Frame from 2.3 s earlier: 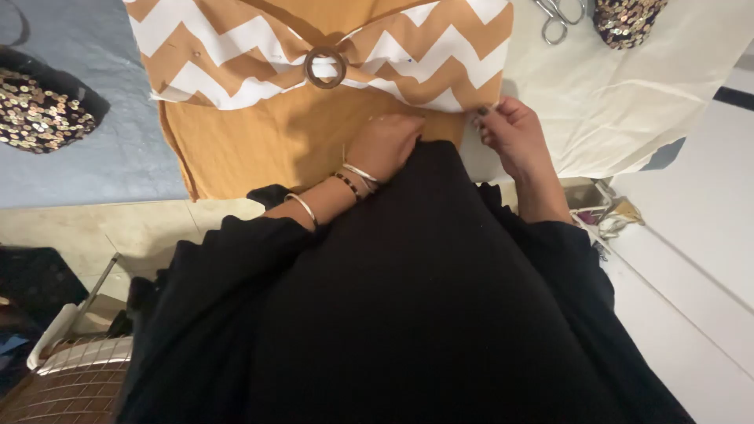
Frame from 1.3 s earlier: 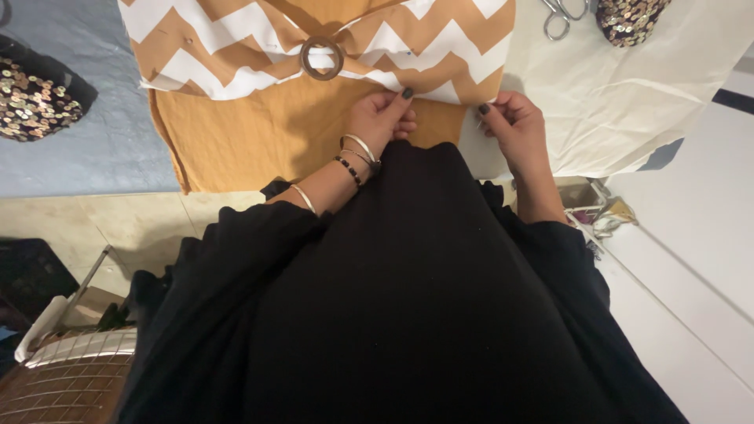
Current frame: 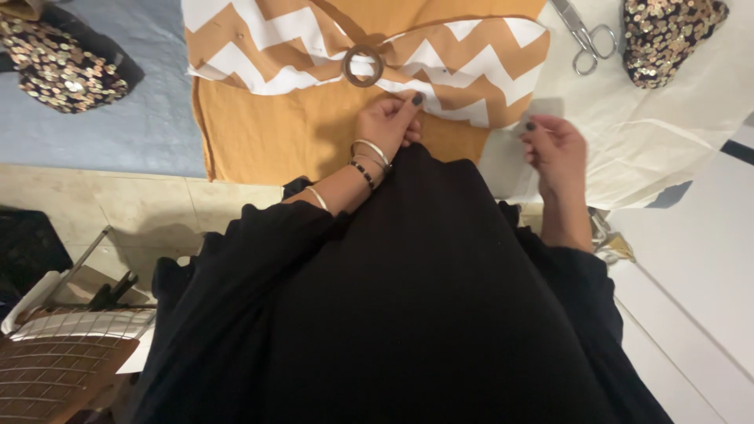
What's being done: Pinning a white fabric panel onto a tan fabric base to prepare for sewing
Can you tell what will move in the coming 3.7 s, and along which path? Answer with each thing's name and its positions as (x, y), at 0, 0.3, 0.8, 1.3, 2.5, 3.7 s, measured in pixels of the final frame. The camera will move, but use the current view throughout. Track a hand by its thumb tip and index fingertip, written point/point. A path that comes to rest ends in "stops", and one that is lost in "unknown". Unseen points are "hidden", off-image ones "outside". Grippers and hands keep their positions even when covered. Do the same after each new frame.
left hand: (418, 98)/(417, 112) (350, 76)/(346, 60) (345, 37)/(345, 30) (336, 40)/(324, 34) (210, 26)/outside (486, 85)/(499, 84)
right hand: (529, 122)/(534, 118) (469, 103)/(471, 101) (353, 82)/(358, 33) (356, 77)/(361, 30) (354, 81)/(358, 37) (549, 126)/(548, 119)

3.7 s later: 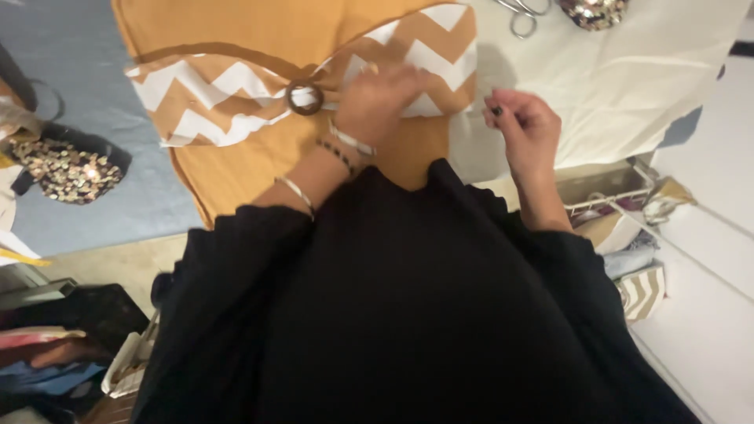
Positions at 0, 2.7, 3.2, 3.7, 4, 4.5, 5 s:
tan and white chevron bow with ring: (304, 98) (379, 91) (287, 96) (314, 96) (314, 96) (325, 87) (324, 87)
tan fabric base: (289, 130) (289, 130) (289, 130) (289, 130) (289, 130) (319, 126) (325, 124)
left hand: (420, 82)/(432, 78) (455, 41)/(459, 21) (436, 41)/(461, 14) (345, 226)/(351, 211) (211, 197)/(186, 184) (218, 194)/(208, 201) (212, 217)/(199, 207)
right hand: (498, 102)/(496, 95) (458, 69)/(456, 65) (474, 77)/(499, 52) (428, 163)/(430, 144) (460, 162)/(474, 140) (442, 169)/(452, 162) (430, 200)/(449, 186)

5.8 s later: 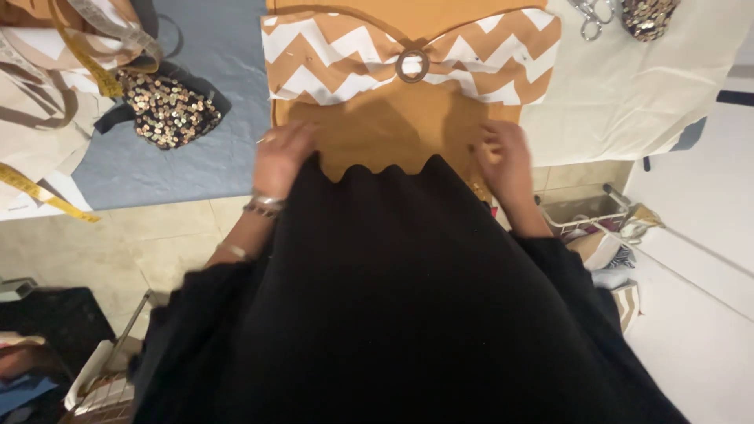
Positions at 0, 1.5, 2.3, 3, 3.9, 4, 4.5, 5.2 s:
tan fabric base: (403, 97) (403, 97) (403, 97) (403, 97) (403, 97) (403, 97) (403, 97) (420, 74)
left hand: (314, 139)/(315, 126) (325, 197)/(324, 191) (349, 214)/(347, 205) (330, 188)/(331, 180) (310, 178)/(312, 168) (307, 199)/(309, 189) (319, 193)/(318, 188) (299, 145)/(288, 156)
right hand: (477, 145)/(483, 123) (497, 203)/(488, 191) (477, 171)/(475, 166) (492, 195)/(493, 189) (452, 203)/(458, 195) (472, 208)/(462, 194) (553, 143)/(548, 139) (538, 132)/(539, 125)

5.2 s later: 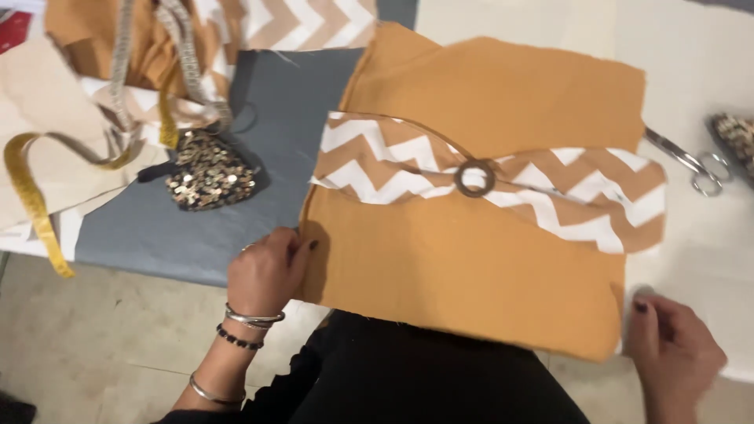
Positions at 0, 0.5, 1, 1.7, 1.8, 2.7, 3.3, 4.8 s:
tan fabric base: (471, 200) (495, 193) (506, 206) (471, 202) (466, 204) (454, 202) (459, 202) (460, 175)
metal scissors: (689, 161) (689, 161) (689, 161) (689, 161) (689, 161) (690, 144) hidden hidden
white fabric panel: (518, 21) (518, 21) hidden hidden hidden hidden hidden outside
left hand: (307, 244)/(290, 253) (300, 256)/(294, 262) (308, 255)/(296, 263) (306, 250)/(297, 257) (305, 251)/(295, 256) (362, 68)/(355, 68) (355, 33)/(343, 40) (341, 59)/(359, 22)
right hand: (649, 306)/(648, 297) (643, 294)/(647, 317) (655, 299)/(669, 286) (647, 298)/(675, 304) (628, 300)/(655, 303) (701, 164)/(707, 147) (625, 79)/(632, 82) (605, 15)/(618, 13)

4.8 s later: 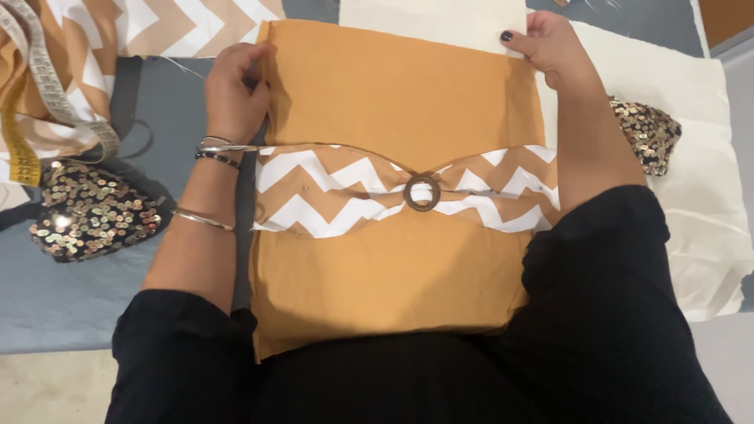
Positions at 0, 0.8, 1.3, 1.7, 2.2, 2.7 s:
tan fabric base: (398, 194) (418, 151) (407, 148) (393, 189) stops
white fabric panel: (436, 19) (644, 56) (631, 120) (619, 178) (602, 264) (620, 270)
left hand: (253, 89)/(268, 49) (241, 89)/(243, 38) (244, 57)/(237, 22) (315, 306)/(337, 278) (297, 312)/(301, 319) (278, 321)/(290, 318)
right hand: (502, 35)/(511, 32) (735, 32)/outside unknown

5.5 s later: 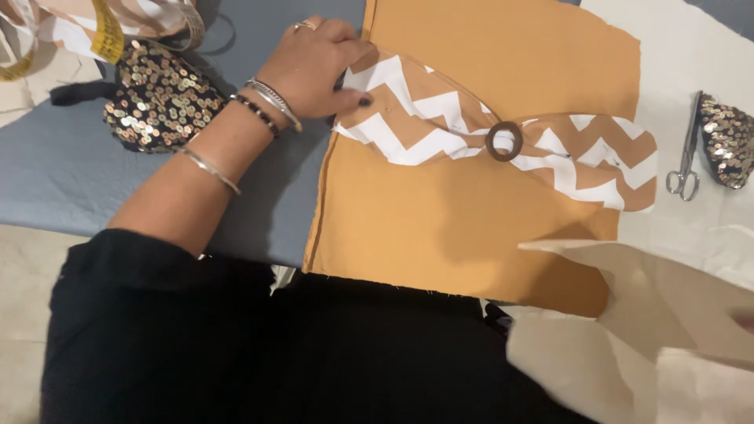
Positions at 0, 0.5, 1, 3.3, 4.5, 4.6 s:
white fabric panel: hidden hidden outside (433, 157) (424, 144) (421, 143)
left hand: (363, 100)/(361, 57) (490, 61)/(515, 1) unknown

